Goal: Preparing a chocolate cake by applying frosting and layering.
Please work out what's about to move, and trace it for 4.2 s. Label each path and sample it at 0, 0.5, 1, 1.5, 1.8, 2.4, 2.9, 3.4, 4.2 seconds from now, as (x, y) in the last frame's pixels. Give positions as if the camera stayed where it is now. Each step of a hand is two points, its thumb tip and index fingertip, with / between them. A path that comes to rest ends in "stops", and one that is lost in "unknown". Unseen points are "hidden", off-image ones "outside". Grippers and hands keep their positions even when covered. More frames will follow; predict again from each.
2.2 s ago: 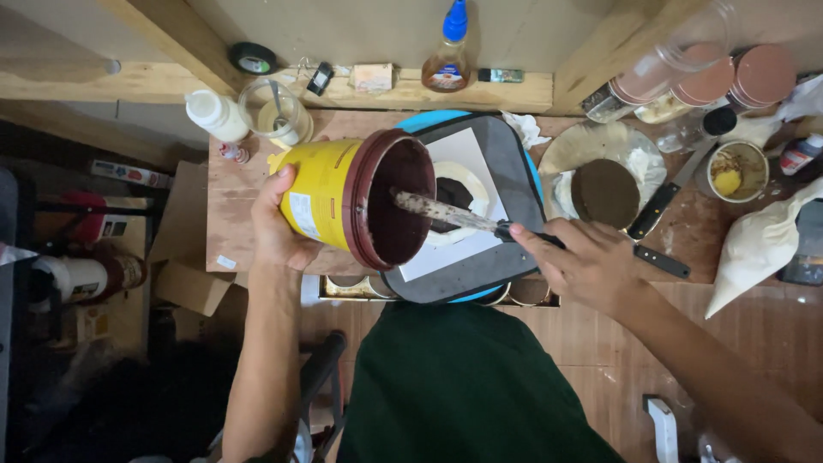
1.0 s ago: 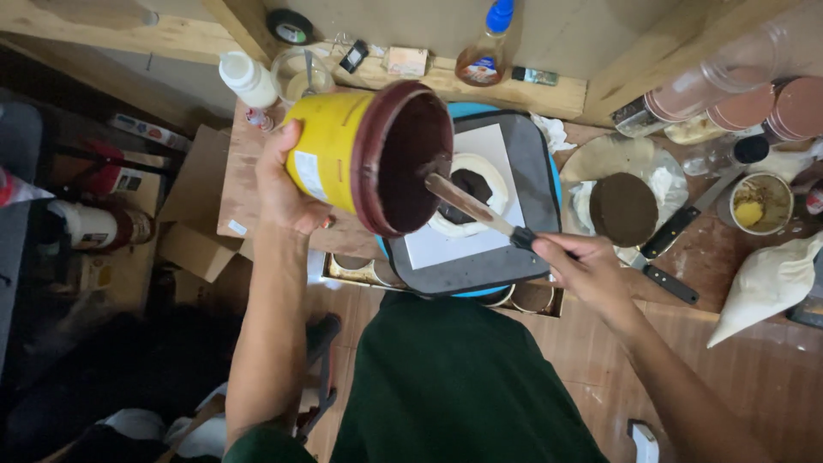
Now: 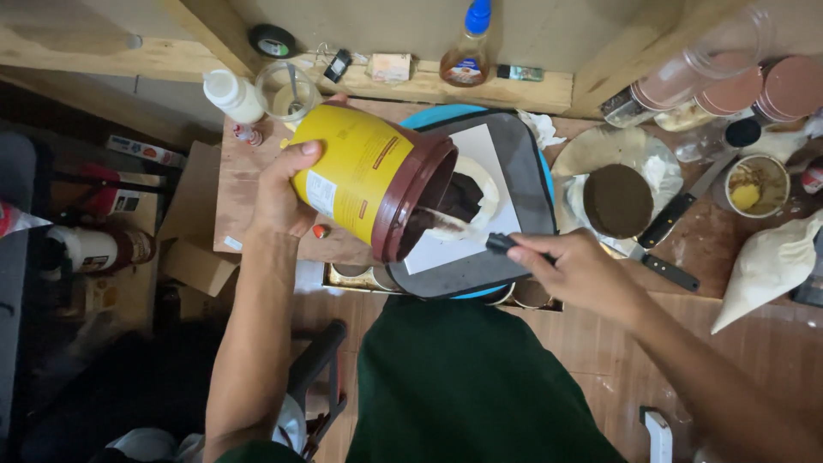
yellow and maroon chocolate tub: (372, 180) (355, 174) (305, 190) (314, 203) (318, 204) (360, 207) (358, 207) (356, 201) (362, 179)
black-handled offset spatula: (478, 237) (487, 241) (490, 226) (493, 220) (515, 217) (427, 189) (419, 187) (398, 208) (432, 198)
left hand: (315, 148)/(344, 102) (301, 172)/(319, 127) (222, 215)/(249, 163) (231, 224)/(266, 172) (240, 212)/(277, 171) (267, 169)/(334, 112) (264, 148)/(342, 104) (267, 138)/(345, 102) (271, 133)/(335, 80)
right hand: (517, 255)/(511, 237) (522, 282)/(506, 272) (519, 264)/(522, 244) (518, 258)/(523, 236) (540, 259)/(543, 237) (480, 237)/(465, 190) (488, 252)/(462, 184) (465, 251)/(444, 203) (466, 228)/(475, 225)

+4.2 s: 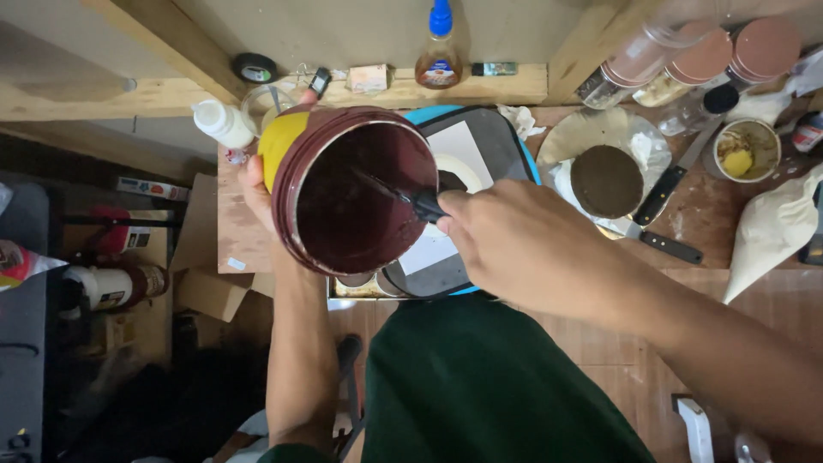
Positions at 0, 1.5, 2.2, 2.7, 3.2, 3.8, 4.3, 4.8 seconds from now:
yellow and maroon chocolate tub: (347, 189) (330, 196) (318, 198) (302, 166) (343, 177) (333, 174) (334, 192) (354, 197)
black-handled offset spatula: (409, 199) (364, 223) (379, 212) (400, 194) (416, 168) (401, 167) (371, 193) (390, 213)
left hand: (255, 153)/(313, 99) (241, 152)/(274, 96) (219, 167)/(271, 106) (202, 162)/(251, 86) (245, 141)/(300, 75) (230, 141)/(287, 82) (248, 157)/(303, 100) (253, 165)/(311, 103)
right hand: (443, 225)/(454, 222) (436, 248)/(429, 214) (408, 236)/(411, 222) (481, 258)/(455, 204) (474, 190)/(465, 162) (470, 197)/(444, 145) (438, 231)/(419, 186) (460, 254)/(433, 210)

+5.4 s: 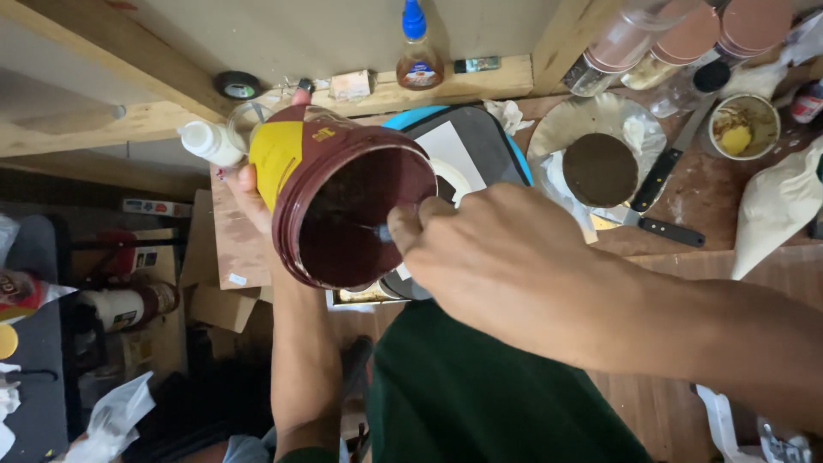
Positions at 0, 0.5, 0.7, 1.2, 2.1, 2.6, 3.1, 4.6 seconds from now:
yellow and maroon chocolate tub: (342, 197) (323, 205) (332, 202) (323, 203) (307, 202) (302, 201) (304, 213) (301, 207)
black-handled offset spatula: (378, 231) (357, 209) (373, 194) (385, 221) (370, 224) (378, 199) (361, 227) (356, 216)
left hand: (243, 169)/(302, 107) (216, 167)/(277, 113) (222, 163)/(280, 102) (219, 164)/(288, 106) (203, 169)/(277, 102) (194, 166)/(263, 103) (205, 169)/(283, 116) (174, 194)/(253, 101)
right hand: (442, 257)/(412, 212) (435, 241)/(402, 184) (445, 227)/(409, 176) (448, 226)/(417, 208) (431, 236)/(398, 213) (458, 226)/(416, 179) (444, 256)/(387, 213) (437, 252)/(389, 191)

